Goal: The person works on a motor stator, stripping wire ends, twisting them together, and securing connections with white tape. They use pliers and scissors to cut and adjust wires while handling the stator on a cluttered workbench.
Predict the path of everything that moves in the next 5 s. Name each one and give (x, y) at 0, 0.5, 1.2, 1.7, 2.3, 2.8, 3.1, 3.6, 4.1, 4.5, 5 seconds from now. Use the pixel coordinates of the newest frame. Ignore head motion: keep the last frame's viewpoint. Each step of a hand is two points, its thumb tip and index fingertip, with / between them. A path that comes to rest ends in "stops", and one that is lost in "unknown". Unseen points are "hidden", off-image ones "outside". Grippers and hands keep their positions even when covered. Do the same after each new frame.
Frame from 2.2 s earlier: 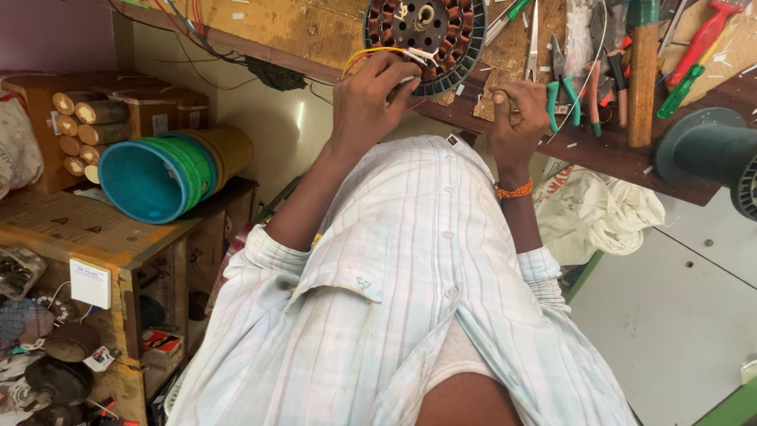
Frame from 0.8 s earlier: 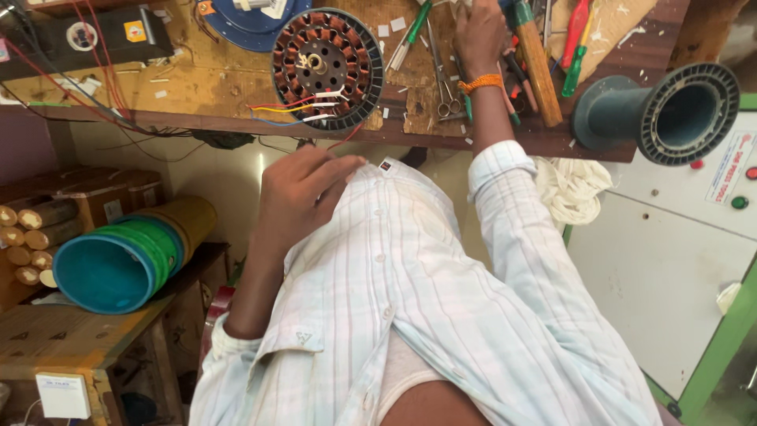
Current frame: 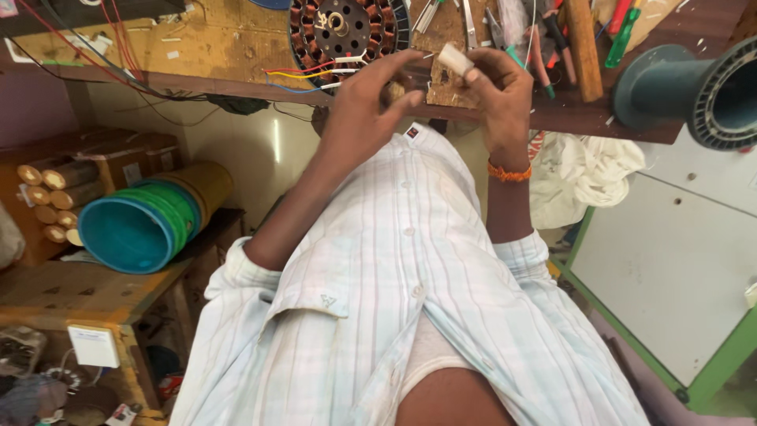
white insulating tape piece: (454, 59) (429, 103) (418, 110) (425, 102) (431, 103) (426, 103) (428, 93) (419, 100) (412, 98) (410, 100) (413, 111)
left hand: (418, 97)/(419, 56) (414, 99)/(415, 90) (411, 107)/(414, 107) (413, 102)/(415, 95) (419, 101)/(421, 94) (421, 108)/(422, 95) (418, 109)/(416, 89) (407, 99)/(413, 94) (399, 99)/(398, 97) (400, 105)/(403, 95) (401, 110)/(401, 102)
right hand: (471, 69)/(471, 54) (441, 104)/(436, 93) (426, 112)/(424, 106) (433, 100)/(431, 90) (430, 105)/(430, 92) (433, 100)/(428, 95) (444, 85)/(442, 81) (425, 98)/(425, 89) (416, 95)/(422, 95) (419, 95)/(424, 97) (419, 105)/(427, 106)

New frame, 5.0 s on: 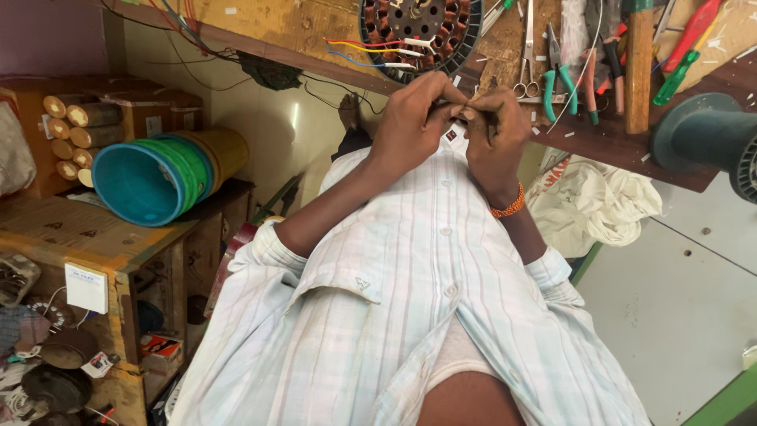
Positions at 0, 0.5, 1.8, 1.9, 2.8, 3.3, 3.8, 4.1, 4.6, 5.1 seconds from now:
white insulating tape piece: (462, 109) (463, 107) (392, 22) (398, 23) (418, 34) (419, 44) (412, 45) (415, 43) (405, 38) (403, 49)
red, yellow and blue stator lead wires: (383, 51) (383, 51) (391, 52) (397, 45) (400, 54) (395, 65) (394, 71) (396, 75) (390, 73) (381, 75)
left hand: (453, 105)/(455, 97) (451, 104)/(459, 86) (401, 26)/(394, 14) (404, 24)/(396, 12) (404, 39)/(398, 28) (405, 52)/(401, 40) (401, 51)/(398, 40) (399, 47)/(397, 39) (397, 48)/(391, 25) (397, 58)/(396, 43)
right hand: (468, 105)/(476, 107) (477, 108)/(487, 108) (413, 25)/(415, 20) (416, 21)/(416, 15) (433, 32)/(435, 20) (433, 39)/(433, 36) (426, 48)/(424, 44) (423, 39)/(428, 34) (416, 39)/(419, 33) (415, 46)/(416, 37)

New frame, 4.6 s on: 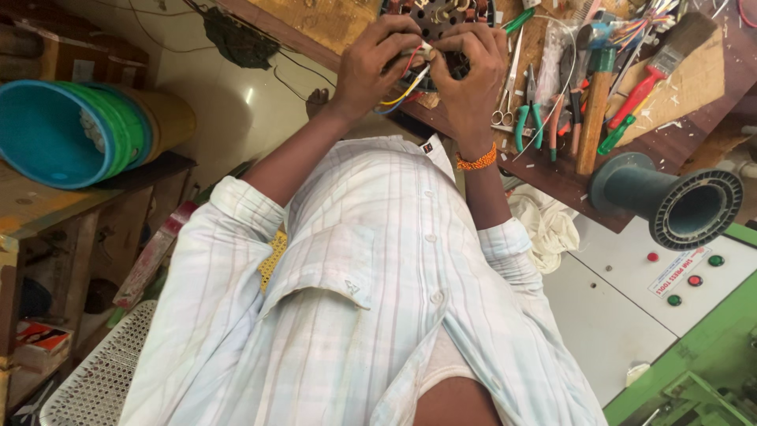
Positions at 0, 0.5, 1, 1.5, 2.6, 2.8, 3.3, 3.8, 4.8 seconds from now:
white insulating tape piece: (427, 51) (425, 61) (430, 57) (424, 54) (422, 56) (425, 59) (427, 66) (432, 63) (425, 75)
left hand: (418, 58)/(420, 35) (419, 69)/(422, 54) (415, 66)/(417, 54) (413, 64)/(414, 50) (405, 64)/(413, 50) (406, 71)/(413, 55) (414, 68)/(413, 54) (419, 60)/(421, 49) (422, 72)/(423, 52)
right hand: (436, 54)/(441, 49) (434, 61)/(438, 52) (449, 51)/(448, 38) (436, 55)/(442, 50) (435, 66)/(438, 58) (438, 68)/(443, 63) (440, 75)/(447, 66) (417, 99)/(420, 78) (438, 81)/(442, 67)

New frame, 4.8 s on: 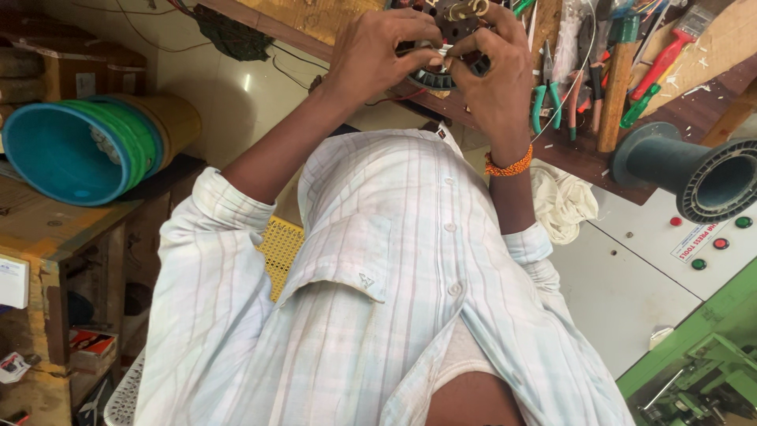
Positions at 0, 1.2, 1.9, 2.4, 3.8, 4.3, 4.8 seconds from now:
white insulating tape piece: (439, 59) (447, 41) (450, 45) (451, 43) (469, 35) stops
red, yellow and blue stator lead wires: (423, 63) (437, 45) (442, 48) (440, 48) (460, 33) stops
red and clear plastic packet of cable ties: (568, 41) (568, 41) (568, 41) (568, 41) (568, 41) (588, 20) (601, 34)
left hand: (436, 56)/(436, 35) (431, 51)/(437, 42) (444, 51)/(442, 39) (440, 51)/(440, 40) (453, 41)/(459, 32) (452, 43)/(456, 35) (450, 45)/(452, 39)
right hand: (453, 64)/(457, 48) (460, 44)/(464, 36) (461, 45)/(462, 38) (459, 51)/(464, 37) (569, 34)/(581, 33) (587, 17)/(594, 11) (652, 11)/(646, 11)

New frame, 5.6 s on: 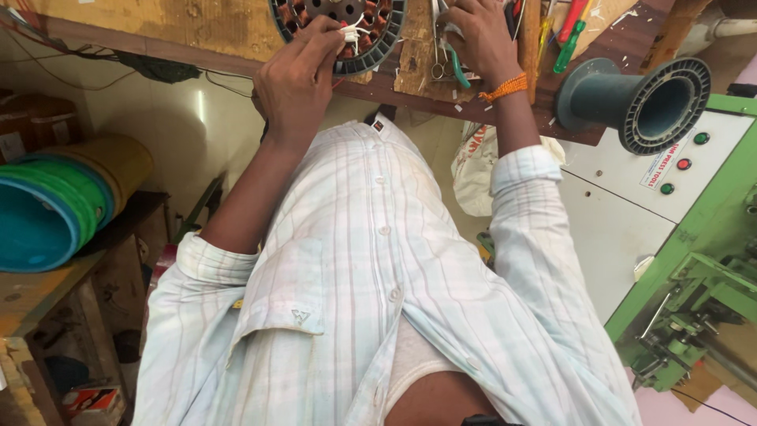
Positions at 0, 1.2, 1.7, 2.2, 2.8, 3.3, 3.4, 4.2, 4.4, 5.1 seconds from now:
white cable tie: hidden (423, 23) hidden hidden (381, 71) (357, 77) (352, 74) (355, 50) (352, 42) (342, 8)
right hand: (447, 37)/(445, 22) outside (405, 52)/(397, 40) (415, 35)/(405, 17) (402, 111)/(407, 116) (362, 121)/(368, 118) (357, 116)/(362, 113) (352, 30)/(356, 22) (352, 31)/(354, 22) outside

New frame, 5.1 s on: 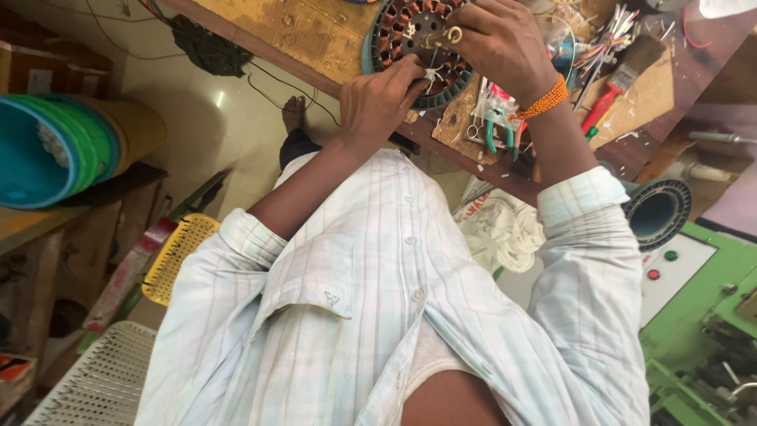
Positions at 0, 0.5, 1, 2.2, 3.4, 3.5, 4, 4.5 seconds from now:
white cable tie: (434, 58) (436, 59) (430, 81) (432, 85) (428, 82) (435, 64) (440, 68) (433, 85)
right hand: (455, 44)/(453, 41) (456, 45)/(450, 37) (441, 74)/(445, 64) (444, 65)/(442, 64) (434, 74)/(447, 73) (443, 50)/(456, 53) (450, 51)/(451, 59) (504, 103)/(503, 104)

